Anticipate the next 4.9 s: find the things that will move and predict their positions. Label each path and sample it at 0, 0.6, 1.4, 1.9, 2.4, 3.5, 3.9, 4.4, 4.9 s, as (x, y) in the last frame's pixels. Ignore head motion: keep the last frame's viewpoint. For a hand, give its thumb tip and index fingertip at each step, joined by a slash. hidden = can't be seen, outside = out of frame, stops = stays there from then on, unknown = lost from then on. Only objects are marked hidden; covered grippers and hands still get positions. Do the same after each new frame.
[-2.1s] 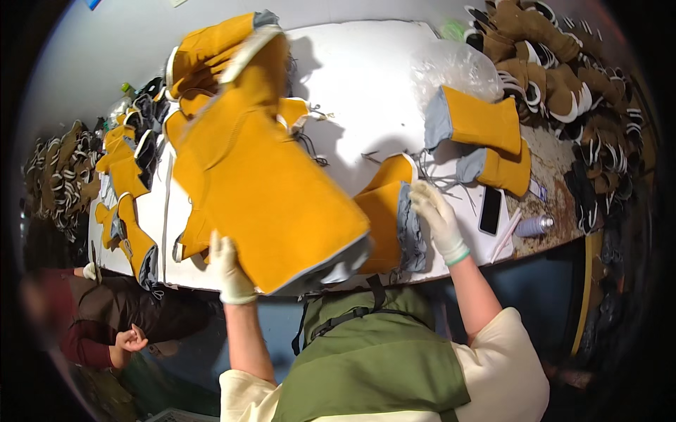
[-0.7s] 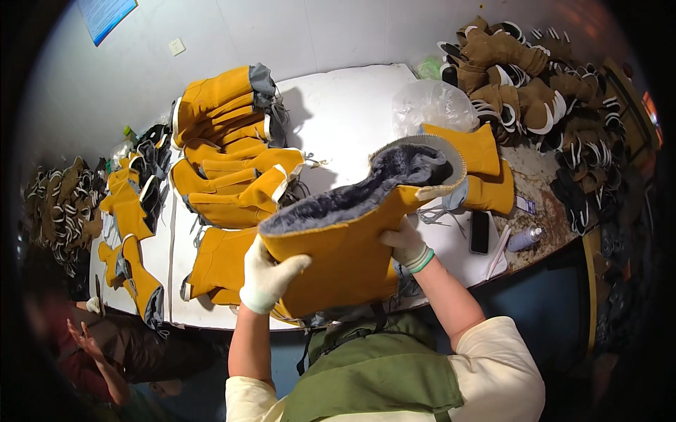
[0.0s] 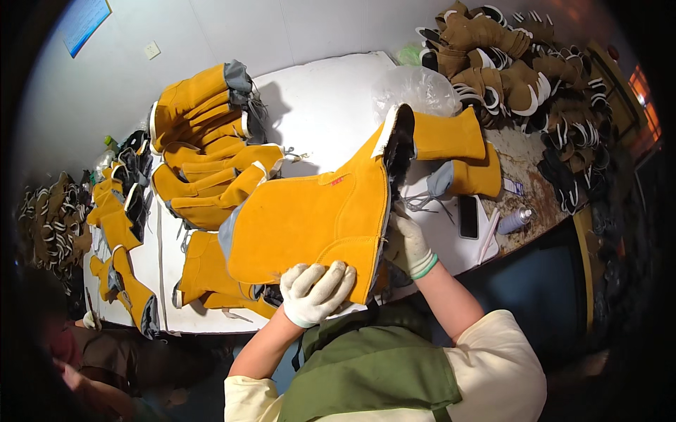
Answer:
yellow suede boot upper with grey cuff: (317, 219) (325, 224) (365, 225) (367, 233) (358, 232) (344, 256) (343, 263) (350, 263) (361, 258)
left hand: (342, 279)/(350, 273) (363, 279)/(377, 264) (299, 248)/(297, 234) (303, 229)/(266, 217) (301, 242)/(259, 225) (248, 268)/(266, 264) (278, 274)/(284, 269) (267, 269)/(284, 266) (276, 272)/(279, 261)
right hand: (391, 212)/(373, 198) (388, 220)/(380, 200) (432, 211)/(409, 206) (431, 220)/(408, 214) (422, 218)/(397, 214) (403, 230)/(380, 230) (398, 233)/(379, 236) (409, 236)/(387, 237) (420, 237)/(399, 236)

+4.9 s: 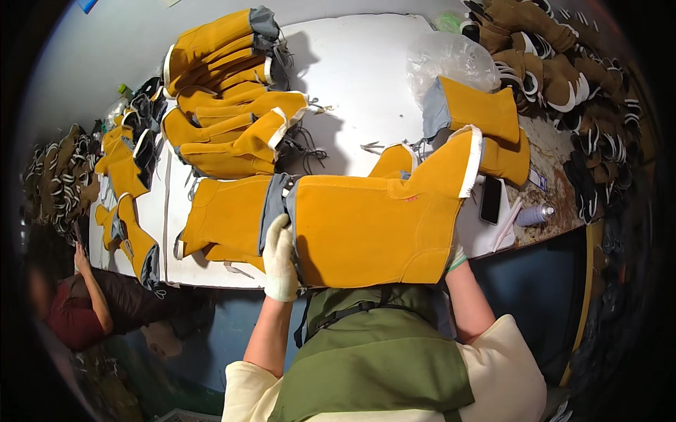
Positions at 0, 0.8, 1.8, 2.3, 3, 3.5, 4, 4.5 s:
yellow suede boot upper with grey cuff: (378, 225) (382, 224) (391, 216) (389, 218) (387, 220) (455, 259) (462, 261) (465, 264)
left hand: (285, 231)/(290, 219) (287, 242)/(288, 240) (305, 229)/(301, 211) (284, 227)/(284, 224) (290, 250)/(285, 230) (418, 294)/(410, 275) (430, 291)/(425, 266) (431, 315)/(432, 287)

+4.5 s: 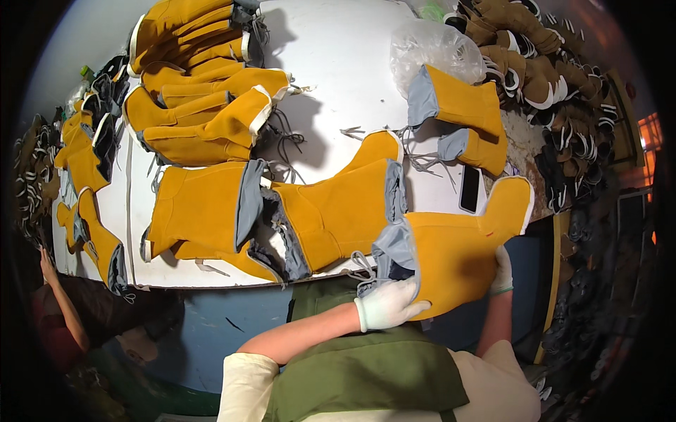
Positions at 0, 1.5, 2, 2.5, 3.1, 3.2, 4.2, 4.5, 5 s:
yellow suede boot upper with grey cuff: (452, 253) (314, 233) (288, 243) (337, 214) (336, 210) (337, 209) (362, 165) (364, 207) (366, 225)
left hand: (427, 306)/(425, 278) (242, 277)/(238, 261) (198, 291)/(208, 283) (258, 242)/(266, 254) (266, 239)/(267, 235) (278, 244)/(271, 232) (261, 226)/(252, 217) (346, 149)/(371, 81) (311, 169)/(298, 148)
right hand: (497, 244)/(485, 232) (381, 195)/(368, 196) (344, 204)/(338, 211) (397, 178)/(386, 185) (397, 173)/(388, 181) (401, 170)/(390, 178) (404, 130)/(404, 121) (384, 157)/(382, 130) (370, 183)/(372, 163)

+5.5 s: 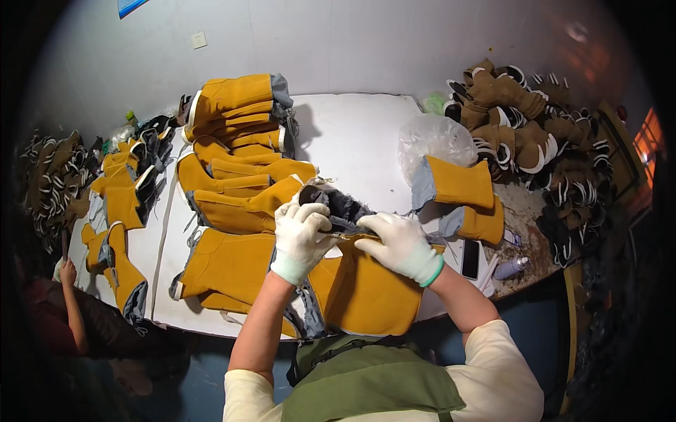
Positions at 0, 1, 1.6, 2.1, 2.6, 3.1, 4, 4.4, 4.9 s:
yellow suede boot upper with grey cuff: (368, 280) (359, 281) (366, 283) (371, 271) (379, 273) (365, 287) (356, 288) (359, 286) (348, 312)
yellow suede boot upper with grey cuff: (225, 265) (225, 265) (225, 265) (225, 265) (225, 265) (225, 265) (225, 265) (225, 265) (242, 266)
left hand: (336, 238)/(325, 228) (329, 257)/(326, 251) (337, 244)/(331, 232) (337, 240)/(317, 201) (319, 289)/(313, 266) (313, 295)/(298, 276) (317, 288)/(297, 274) (293, 293)/(280, 282) (222, 276)/(225, 275)
right hand: (360, 243)/(365, 229) (353, 260)/(358, 250) (356, 245)/(357, 237) (378, 230)/(379, 226) (436, 220)/(430, 218) (421, 250)/(417, 251) (365, 269)/(370, 247) (372, 266)/(373, 245) (346, 276)/(346, 258)

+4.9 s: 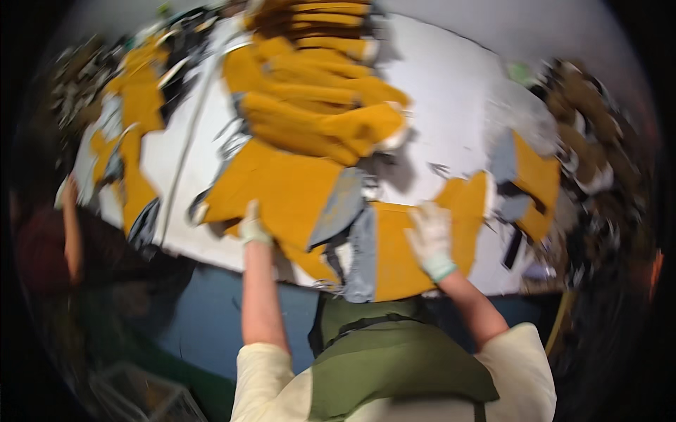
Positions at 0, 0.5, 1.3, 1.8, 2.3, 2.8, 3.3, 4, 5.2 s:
yellow suede boot upper with grey cuff: (280, 190) (222, 223) (337, 214) (410, 212) (419, 210) (434, 213) (445, 222) (455, 221) (441, 211)
left hand: (254, 199)/(256, 197) (181, 262)/(187, 240) (282, 267)/(293, 230) (301, 261)/(308, 232) (294, 245)/(263, 220) (328, 248)/(315, 238) (334, 249)/(320, 247) (330, 251)/(324, 242) (318, 67)/(356, 67)
right hand: (406, 232)/(412, 212) (352, 281)/(347, 236) (464, 230)/(439, 193) (490, 216)/(479, 198) (496, 216)/(480, 199) (504, 228)/(488, 210) (510, 242)/(493, 221) (520, 259)/(510, 235) (506, 223)/(508, 197)

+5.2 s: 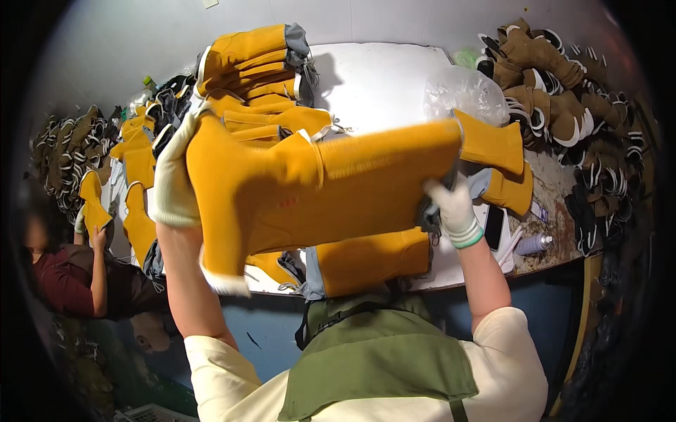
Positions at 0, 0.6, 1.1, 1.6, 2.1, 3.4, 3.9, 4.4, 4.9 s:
yellow suede boot upper with grey cuff: (317, 190) (359, 243) (354, 243) stops
left hand: (182, 123)/(210, 114) (319, 236)/(312, 221) (313, 237)/(308, 224) (299, 230)/(293, 220) (307, 228)/(304, 219) (303, 235)/(299, 228) stops
right hand: (419, 190)/(420, 167) (419, 223)/(413, 226) (414, 223)/(411, 223) (419, 228)/(416, 226) (414, 220)/(425, 198) (382, 234)/(391, 207) (384, 225)/(391, 205) (413, 212)/(408, 205) (391, 242)/(387, 229)

